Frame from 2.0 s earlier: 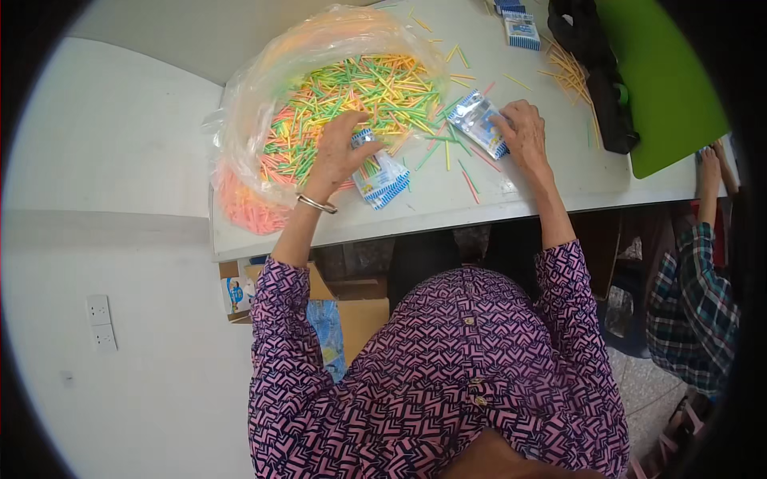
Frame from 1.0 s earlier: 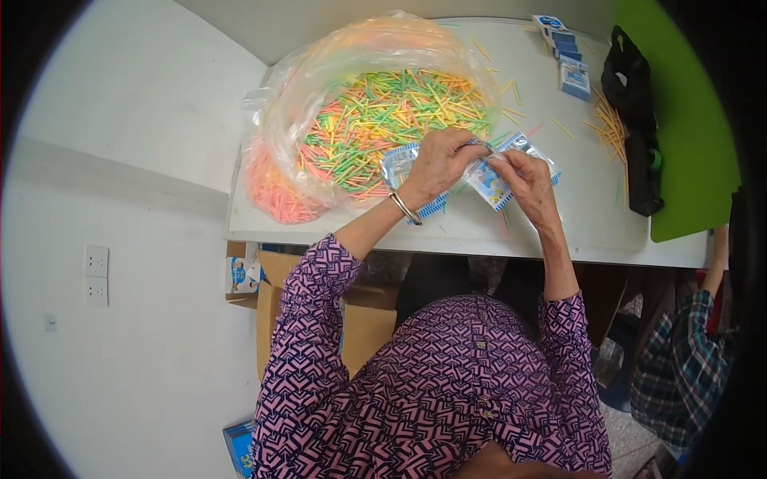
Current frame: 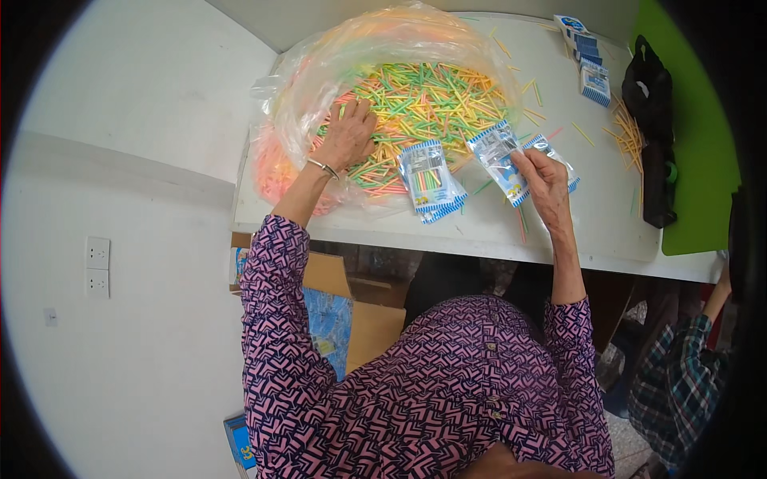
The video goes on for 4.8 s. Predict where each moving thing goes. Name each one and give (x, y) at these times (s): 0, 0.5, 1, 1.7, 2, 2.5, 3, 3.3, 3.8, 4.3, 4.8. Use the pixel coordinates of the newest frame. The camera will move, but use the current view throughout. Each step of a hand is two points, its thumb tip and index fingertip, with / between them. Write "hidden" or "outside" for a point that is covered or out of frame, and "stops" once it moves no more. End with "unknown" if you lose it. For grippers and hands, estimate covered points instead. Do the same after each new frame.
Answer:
blue and white plastic packet: (502, 162) (495, 159) (492, 121) (490, 108) (485, 135) (491, 151) (492, 152) (485, 146) (466, 140) (467, 126) (476, 122)
bunch of colorful sticks: hidden hidden (384, 85) (433, 102) (439, 94) (443, 86) (456, 93) (447, 102) (424, 101) (464, 131) (475, 128)
left hand: (369, 137)/(370, 121) (367, 124)/(366, 110) (381, 67)/(392, 74) (423, 82)/(429, 84) (419, 71)/(436, 75) (443, 59)/(469, 86) (474, 88)/(493, 112) (463, 96)/(485, 115) (431, 87)/(456, 97) (430, 73)/(447, 82) (461, 97)/(459, 81)
right hand: (516, 156)/(515, 169) (507, 154)/(505, 165) (499, 119)/(491, 128) (498, 102)/(489, 108) (494, 129)/(489, 137) (498, 146)/(488, 152) (496, 147)/(484, 146) (492, 139)/(480, 143) (479, 135)/(468, 132) (478, 122)/(467, 118) (487, 118)/(474, 113)

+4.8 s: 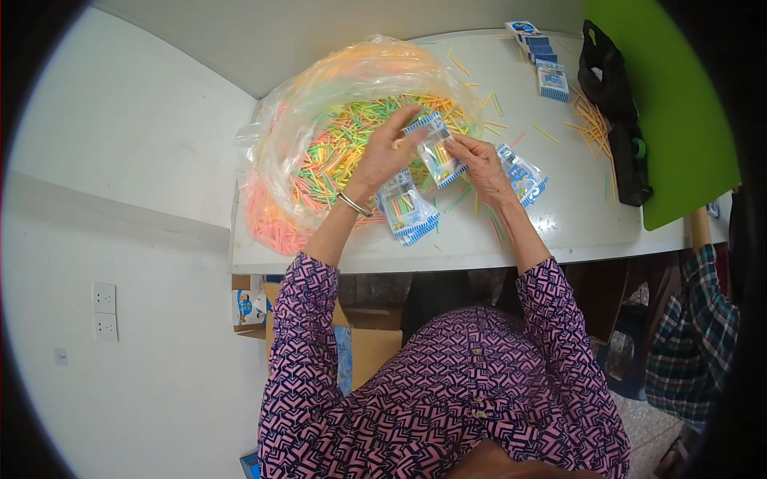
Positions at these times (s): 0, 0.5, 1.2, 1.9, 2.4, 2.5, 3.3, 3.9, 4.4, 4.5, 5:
blue and white plastic packet: (435, 150) (445, 148) (438, 167) (404, 202) stops
blue and white plastic packet: (523, 176) (523, 176) (523, 176) (493, 167) (500, 184) (501, 181) (509, 173) (518, 170) stops
bunch of colorful sticks: (439, 154) (445, 157) (436, 175) hidden hidden hidden hidden hidden hidden hidden hidden
left hand: (420, 128)/(419, 112) (444, 136)/(438, 120) (438, 159)/(429, 136) (464, 155)/(455, 136) (481, 162)/(479, 154) (483, 157)/(481, 151) (480, 215)/(492, 205) (468, 169)/(461, 149) (463, 161)/(462, 142) (432, 143)/(436, 120) (429, 136)/(438, 124)
right hand: (449, 143)/(438, 140) (449, 155)/(441, 149) (471, 173)/(472, 167) (508, 163)/(510, 150) (506, 176)/(502, 177) (507, 175)/(504, 177) (523, 166)/(517, 173) (533, 164)/(525, 170) stops

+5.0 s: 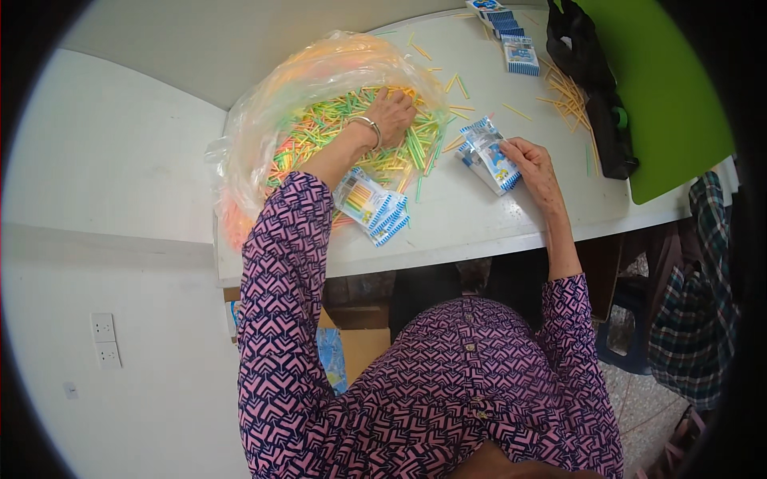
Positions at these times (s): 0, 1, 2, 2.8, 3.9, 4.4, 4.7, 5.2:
blue and white plastic packet: (490, 153) (449, 108) (437, 165) (457, 155) (474, 158) (454, 167) (452, 177) (444, 180)
bunch of colorful sticks: hidden (396, 107) (377, 102) (464, 164) (476, 164) (456, 169) (454, 180) (447, 183)
left hand: (396, 127)/(405, 114) (396, 97)/(410, 101) (374, 82)/(400, 91) (394, 99)/(402, 99) (400, 117)/(392, 124) (427, 117)/(418, 100) (429, 131)/(431, 128) (435, 150)/(434, 139)
right hand: (503, 146)/(497, 153) (460, 109)/(445, 112) (452, 153)/(445, 160) (476, 147)/(464, 148) (487, 149)/(476, 149) (468, 157)/(458, 156) (466, 160)/(455, 152) (458, 165)/(448, 151)

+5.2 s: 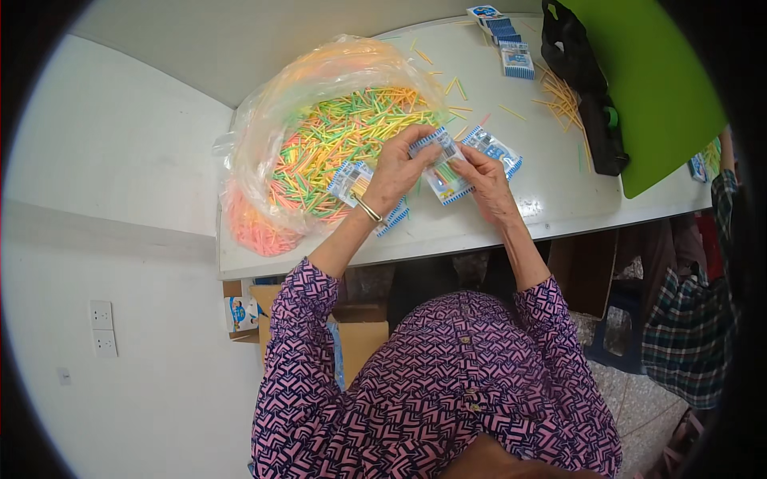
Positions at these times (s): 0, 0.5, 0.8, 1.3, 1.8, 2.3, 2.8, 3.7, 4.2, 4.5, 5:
blue and white plastic packet: (441, 165) (413, 175) (367, 185) (353, 189) stops
blue and white plastic packet: (496, 153) (496, 153) (483, 156) (461, 155) (444, 186) (469, 159) (462, 162) (434, 119) (425, 98) (417, 97) (436, 148)
bunch of colorful sticks: (445, 176) (419, 181) (372, 188) hidden hidden hidden hidden hidden hidden hidden hidden
bunch of colorful sticks: hidden hidden hidden hidden hidden hidden hidden (366, 106) (396, 112) (387, 110) (379, 100)
left hand: (434, 144)/(433, 135) (411, 163)/(404, 137) (363, 171)/(352, 152) (451, 144)/(445, 135) (439, 167)/(437, 164) (408, 125)/(403, 113) (409, 121)/(410, 112) (367, 96)/(374, 100) (408, 104)/(406, 100) (374, 90)/(381, 90) (368, 80)/(383, 84)
right hand: (455, 159)/(447, 147) (446, 172)/(445, 168) (495, 154)/(505, 143) (478, 155)/(482, 134) (455, 179)/(457, 178) (479, 159)/(489, 172) (475, 161)/(489, 171) (440, 124)/(434, 133) (426, 101)/(419, 99) (426, 101)/(419, 107) (446, 152)/(447, 160)

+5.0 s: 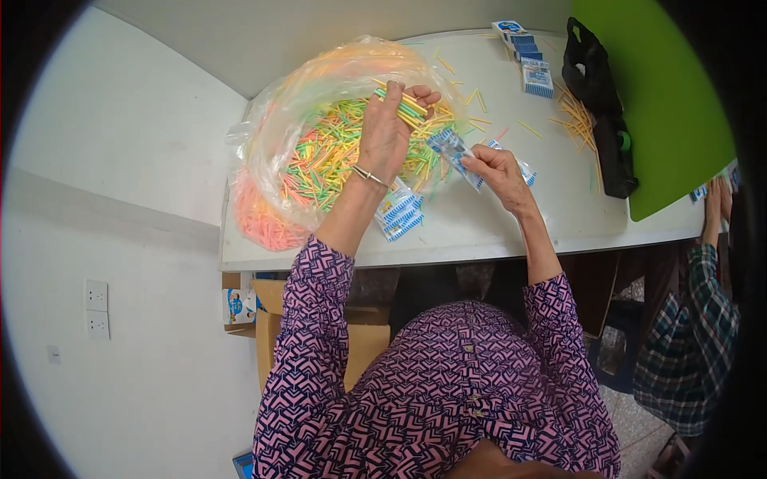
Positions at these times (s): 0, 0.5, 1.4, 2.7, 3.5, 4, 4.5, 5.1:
blue and white plastic packet: (458, 158) (462, 172) (435, 167) (390, 185) stops
blue and white plastic packet: (515, 168) (515, 168) (500, 169) (463, 186) (479, 162) (482, 164) (462, 116) (445, 107)
bunch of colorful sticks: (403, 104) (419, 120) (432, 170) hidden (384, 186) (384, 186) (384, 186) hidden
bunch of colorful sticks: hidden hidden hidden hidden hidden hidden (378, 102) (418, 118)
left hand: (396, 83)/(410, 89) (414, 97)/(434, 106) (427, 156)/(423, 137) (450, 174)/(448, 169) (385, 143)/(383, 125) (383, 121)/(377, 113) (386, 93)/(394, 99) (416, 100)/(418, 105)
right hand: (465, 163)/(464, 171) (471, 175)/(470, 185) (483, 169)/(485, 160) (467, 188)/(473, 192) (491, 169)/(498, 185) (489, 168)/(499, 183) (456, 126)/(448, 134) (445, 112)/(434, 106)

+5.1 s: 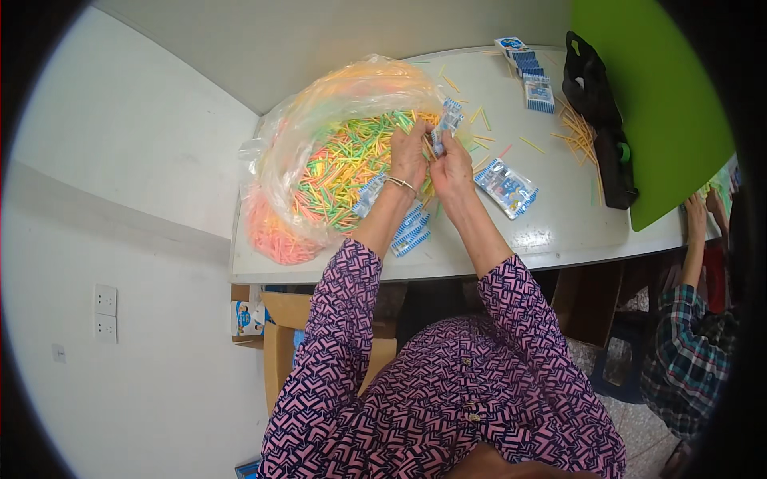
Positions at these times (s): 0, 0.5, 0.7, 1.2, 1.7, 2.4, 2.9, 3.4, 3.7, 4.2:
blue and white plastic packet: (447, 127) (446, 147) (445, 164) (449, 175) (451, 176) (440, 173) (442, 175) (424, 155) (425, 157) (411, 180)
bunch of colorful sticks: (423, 137) (397, 123) (394, 117) (413, 122) (417, 131) (410, 135) (410, 137) (426, 160) (427, 163) (413, 187)
left hand: (420, 119)/(423, 123) (388, 103)/(397, 108) (390, 96)/(400, 102) (409, 97)/(433, 113) (427, 122)/(447, 135) (417, 130)/(438, 139) (427, 135)/(445, 144) (397, 116)/(405, 117) (426, 142)/(423, 124) (414, 168)/(409, 150)
right hand: (448, 130)/(438, 125) (459, 146)/(455, 151) (457, 164)/(454, 173) (460, 177)/(454, 185) (462, 178)/(455, 183) (453, 175)/(446, 181) (453, 177)/(445, 182) (437, 158)/(429, 160) (436, 162)/(427, 161) (414, 186)/(411, 189)

